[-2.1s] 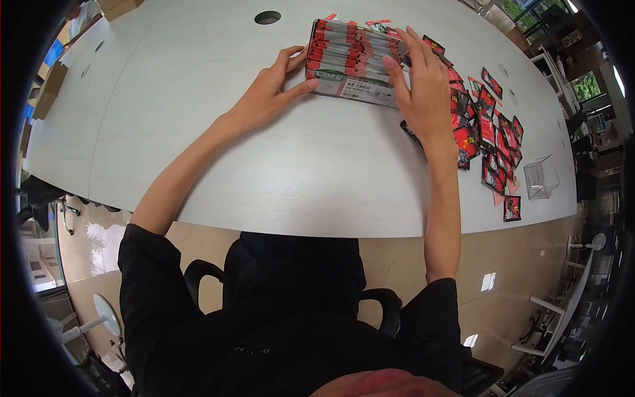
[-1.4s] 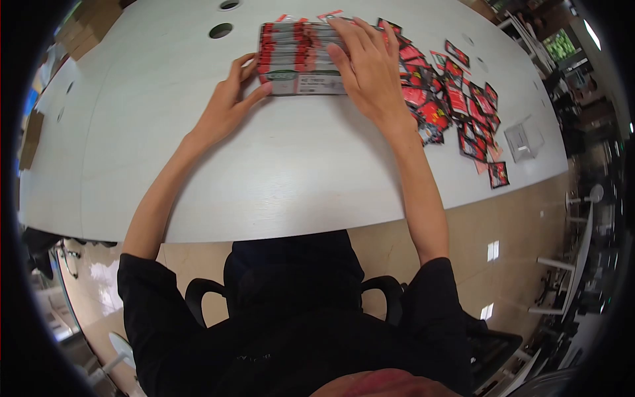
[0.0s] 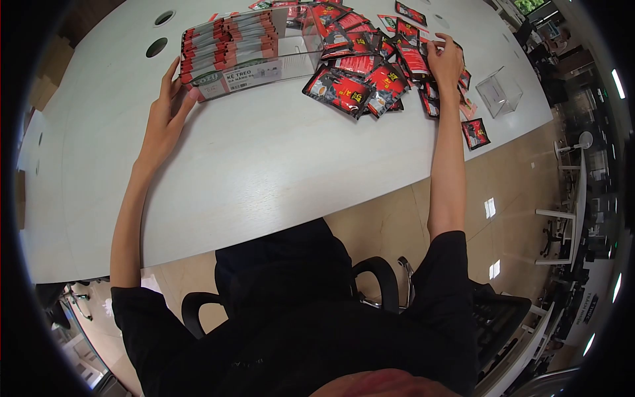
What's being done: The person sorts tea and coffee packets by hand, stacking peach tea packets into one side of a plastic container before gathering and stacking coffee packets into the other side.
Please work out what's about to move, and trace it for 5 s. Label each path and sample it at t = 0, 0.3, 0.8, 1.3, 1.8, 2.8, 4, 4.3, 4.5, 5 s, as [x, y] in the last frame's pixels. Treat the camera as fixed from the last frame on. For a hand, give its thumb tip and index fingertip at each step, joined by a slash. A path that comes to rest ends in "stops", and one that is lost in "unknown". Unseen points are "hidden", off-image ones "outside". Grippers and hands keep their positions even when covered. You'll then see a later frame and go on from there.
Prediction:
pink peach tea packet: hidden hidden hidden [413, 66] [402, 64] [262, 16] [210, 105] [223, 88] [234, 54] [244, 49]
left hand: [194, 89]/[179, 58] [195, 89]/[182, 59] [192, 90]/[181, 63] [194, 90]/[183, 65] [196, 92]/[184, 65] [187, 93]/[168, 77] [198, 105]/[191, 110] [208, 97]/[202, 89] [211, 65]/[212, 54] [224, 59]/[217, 52]
right hand: [427, 41]/[437, 34] [429, 48]/[434, 37] [410, 84]/[403, 49] [418, 80]/[401, 60] [410, 84]/[399, 59] [281, 7]/outside [224, 100]/[208, 74] [240, 79]/[230, 76] [259, 54]/[252, 46] [265, 45]/[263, 34]

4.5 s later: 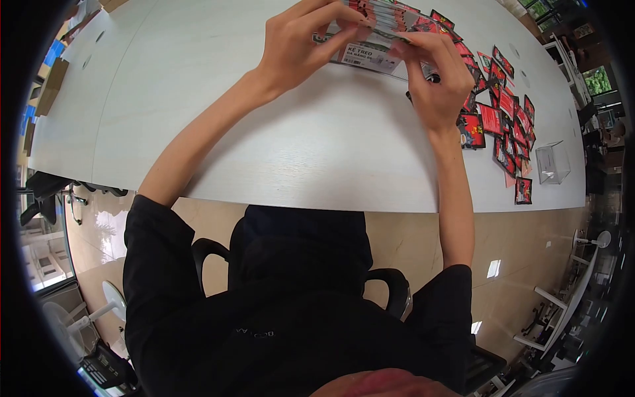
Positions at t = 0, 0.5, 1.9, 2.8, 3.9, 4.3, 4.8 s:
pink peach tea packet: [381, 35] [385, 35] [377, 44] [374, 47] [378, 51] stops
left hand: [354, 33]/[361, 24] [363, 34]/[358, 24] [365, 57]/[348, 35] [360, 60]/[344, 40] [364, 63]/[351, 43] [360, 64]/[352, 44] [365, 67]/[352, 45]
right hand: [402, 47]/[403, 37] [405, 41]/[408, 31] [378, 61]/[392, 37] [381, 59]/[398, 34] [380, 68]/[400, 33] [383, 67]/[398, 31] [385, 72]/[403, 30]

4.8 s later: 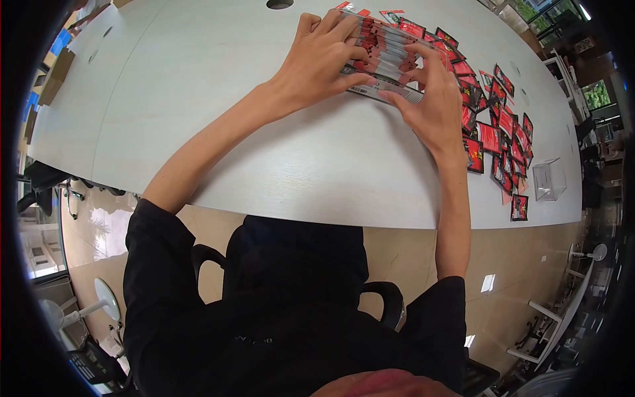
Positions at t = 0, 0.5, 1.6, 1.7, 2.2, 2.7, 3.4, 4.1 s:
left hand: [371, 85]/[360, 62] [368, 83]/[356, 60] [329, 73]/[312, 36] [328, 72]/[312, 37] [326, 66]/[310, 37] [302, 39]/[304, 36] [307, 41]/[316, 34] [305, 43]/[318, 49]
right hand: [391, 90]/[410, 49] [390, 88]/[405, 55] [392, 80]/[383, 54] [393, 79]/[383, 54] [396, 75]/[391, 55] [408, 62]/[418, 49] [376, 79]/[417, 40] [379, 77]/[412, 40]

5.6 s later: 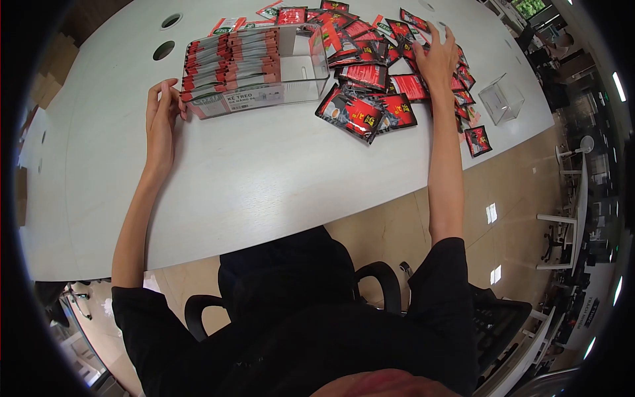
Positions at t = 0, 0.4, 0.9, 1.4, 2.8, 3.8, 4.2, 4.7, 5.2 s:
right hand: [413, 39]/[426, 23] [401, 45]/[402, 33] [394, 46]/[397, 41] [396, 47]/[397, 45] [405, 53]/[411, 37] [417, 42]/[414, 31] [398, 48]/[394, 41] [357, 56]/[378, 26] [372, 49]/[377, 31]

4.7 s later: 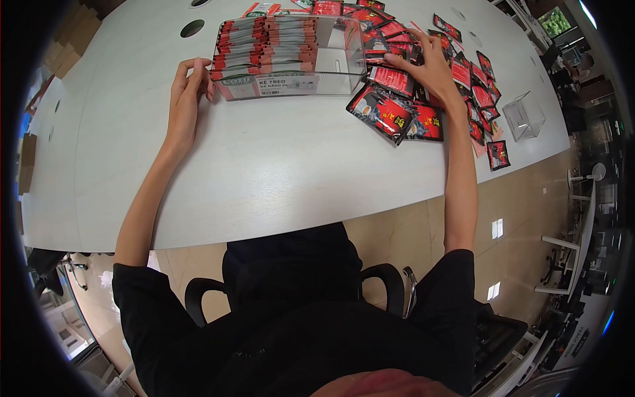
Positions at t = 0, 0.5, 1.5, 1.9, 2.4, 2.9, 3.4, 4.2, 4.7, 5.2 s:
bunch of red and black coffee packets: [395, 50] [401, 53] [419, 43] [418, 45] [412, 40] [412, 88] [292, 132] [286, 119] [286, 111] [284, 104]
red and black coffee packet: [425, 122] [425, 122] [425, 122] [425, 122] [425, 122] [425, 122] [425, 122] [374, 155] [297, 133] [282, 122]
red and black coffee packet: hidden [391, 125] [391, 125] [391, 125] [391, 125] [391, 125] [391, 125] [391, 125] [391, 125] [403, 149]
left hand: [198, 59]/[213, 65] [204, 58]/[218, 63] [199, 59]/[213, 64] [203, 62]/[212, 65] [204, 63]/[211, 65] [275, 168]/[241, 109] [283, 133]/[283, 126] [276, 120]/[279, 97] [295, 154]/[283, 101] [286, 143]/[276, 99]
right hand: [392, 56]/[413, 30] [406, 51]/[413, 34] [418, 53]/[445, 22] [414, 65]/[432, 24] [427, 50]/[434, 24] [425, 104]/[460, 61] [421, 120]/[446, 108] [389, 156]/[425, 116] [305, 121]/[321, 98] [398, 148]/[432, 127]

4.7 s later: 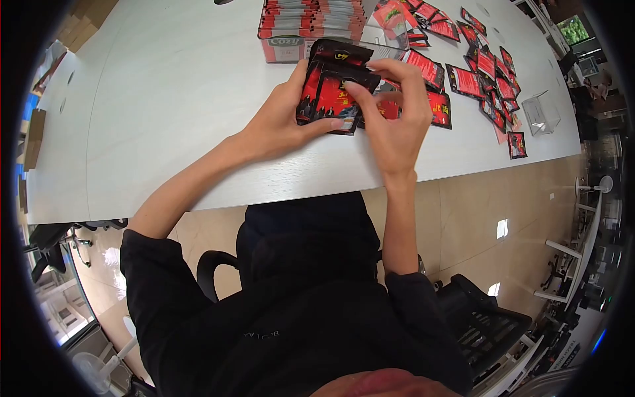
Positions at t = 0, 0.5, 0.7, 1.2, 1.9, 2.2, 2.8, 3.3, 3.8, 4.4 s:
bunch of red and black coffee packets: [331, 77] [330, 72] [329, 70] [336, 72] [327, 67] [332, 70] [316, 67] [306, 62] [309, 57] [344, 84]
red and black coffee packet: [340, 99] [325, 89] [325, 91] [331, 84] [328, 84] hidden hidden hidden hidden hidden
red and black coffee packet: [437, 109] [436, 127] [453, 135] [336, 125] [312, 142] [348, 101] [317, 81] [309, 78] [313, 73] [338, 103]
red and black coffee packet: [385, 104] [385, 104] [385, 104] [385, 104] [385, 104] [385, 104] [375, 103] [370, 95] [375, 137] [367, 117]
left hand: [342, 116]/[333, 65] [331, 106]/[324, 64] [329, 102]/[322, 60] [325, 89]/[328, 60] [322, 81]/[314, 58] [331, 87]/[324, 57] [319, 78]/[305, 52] [311, 72]/[299, 39] [314, 71]/[297, 41] [336, 101]/[328, 65]
right hand: [356, 85]/[374, 65] [433, 124]/[463, 108] [450, 133]/[486, 121] [367, 120]/[356, 103] [340, 141]/[341, 130] [362, 115]/[372, 121] [357, 121]/[395, 82] [372, 113]/[407, 90] [408, 118]/[445, 108] [407, 90]/[425, 103]

